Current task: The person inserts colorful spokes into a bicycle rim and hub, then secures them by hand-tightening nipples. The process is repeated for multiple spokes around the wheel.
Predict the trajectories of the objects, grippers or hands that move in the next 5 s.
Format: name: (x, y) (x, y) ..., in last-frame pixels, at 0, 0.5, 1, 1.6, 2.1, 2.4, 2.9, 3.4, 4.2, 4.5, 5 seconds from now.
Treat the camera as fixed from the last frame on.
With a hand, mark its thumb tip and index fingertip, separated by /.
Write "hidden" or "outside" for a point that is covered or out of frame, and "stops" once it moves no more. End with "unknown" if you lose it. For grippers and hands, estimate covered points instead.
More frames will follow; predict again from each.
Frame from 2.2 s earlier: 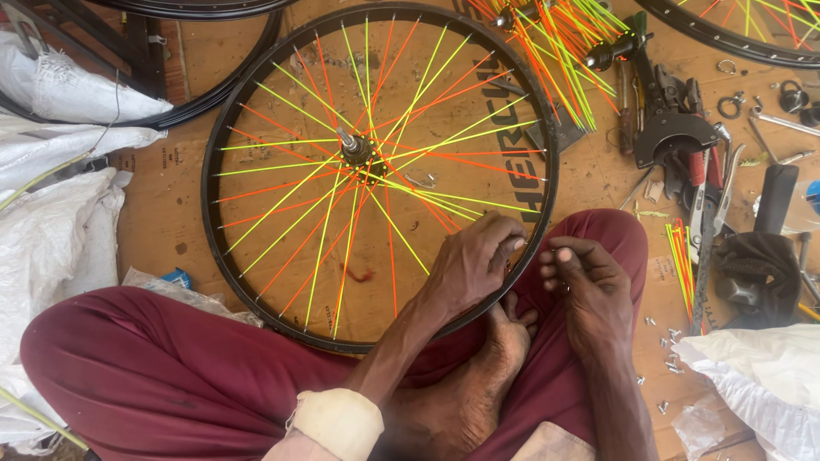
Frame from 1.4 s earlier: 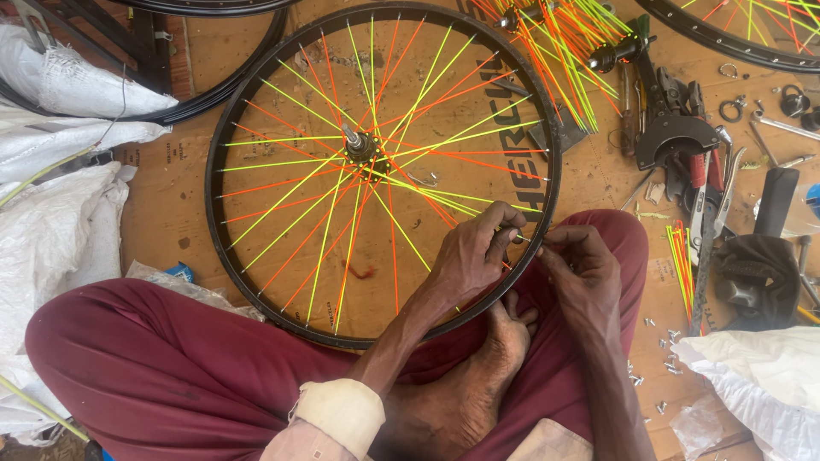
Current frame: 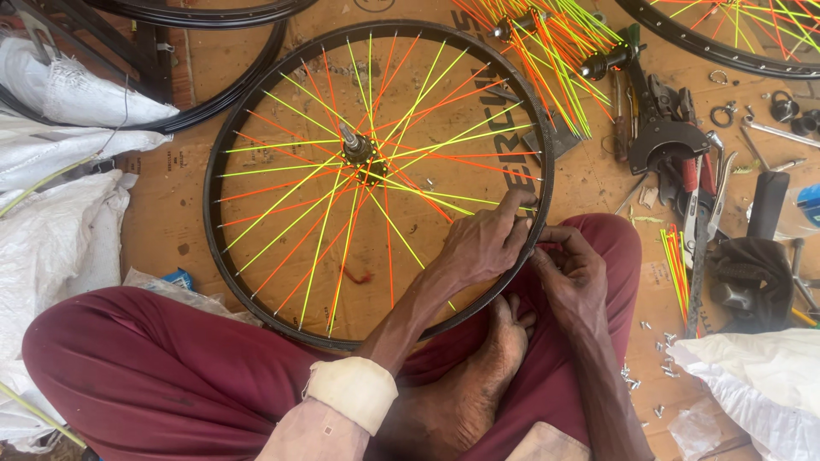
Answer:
left hand: (526, 223)/(525, 196) (535, 204)/(525, 185) (503, 226)/(503, 210) (523, 220)/(525, 208) (517, 224)/(523, 213) (527, 217)/(523, 200) (527, 219)/(529, 181) (529, 213)/(524, 187) (412, 184)/(388, 158) (409, 178)/(399, 172) (451, 219)/(427, 195)
right hand: (532, 250)/(535, 234) (560, 243)/(552, 237) (577, 255)/(571, 240) (547, 242)/(550, 228) (539, 240)/(544, 233) (536, 243)/(536, 232) (535, 240)/(536, 230) (539, 236)/(538, 226) (525, 264)/(519, 268) (527, 255)/(525, 259) (546, 217)/(541, 216)

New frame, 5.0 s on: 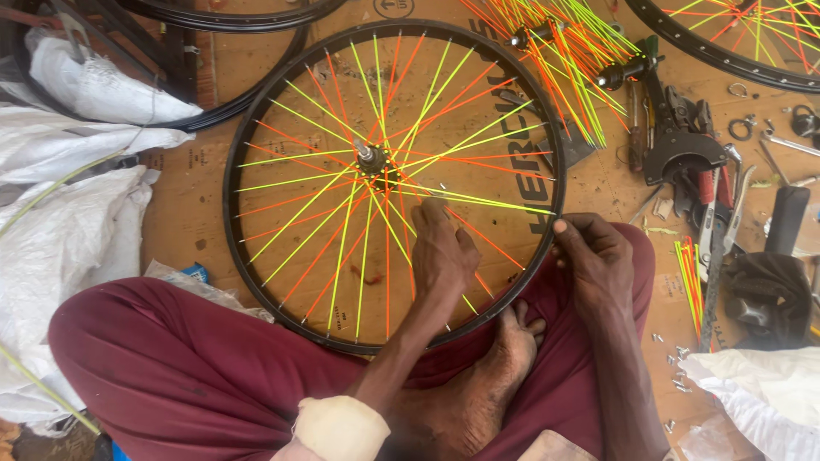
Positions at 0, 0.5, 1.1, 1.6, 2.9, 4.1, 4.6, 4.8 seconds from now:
left hand: (464, 223)/(441, 200) (518, 259)/(532, 230) (524, 240)/(531, 221) (544, 229)/(539, 203) (542, 234)/(542, 201) (530, 232)/(531, 222) (526, 234)/(528, 226) (527, 238)/(531, 227)
right hand: (559, 225)/(554, 224) (562, 252)/(561, 239) (551, 250)/(558, 244) (546, 251)/(547, 241) (585, 249)/(577, 235) (550, 258)/(558, 251) (548, 258)/(553, 248) (547, 257)/(547, 249)

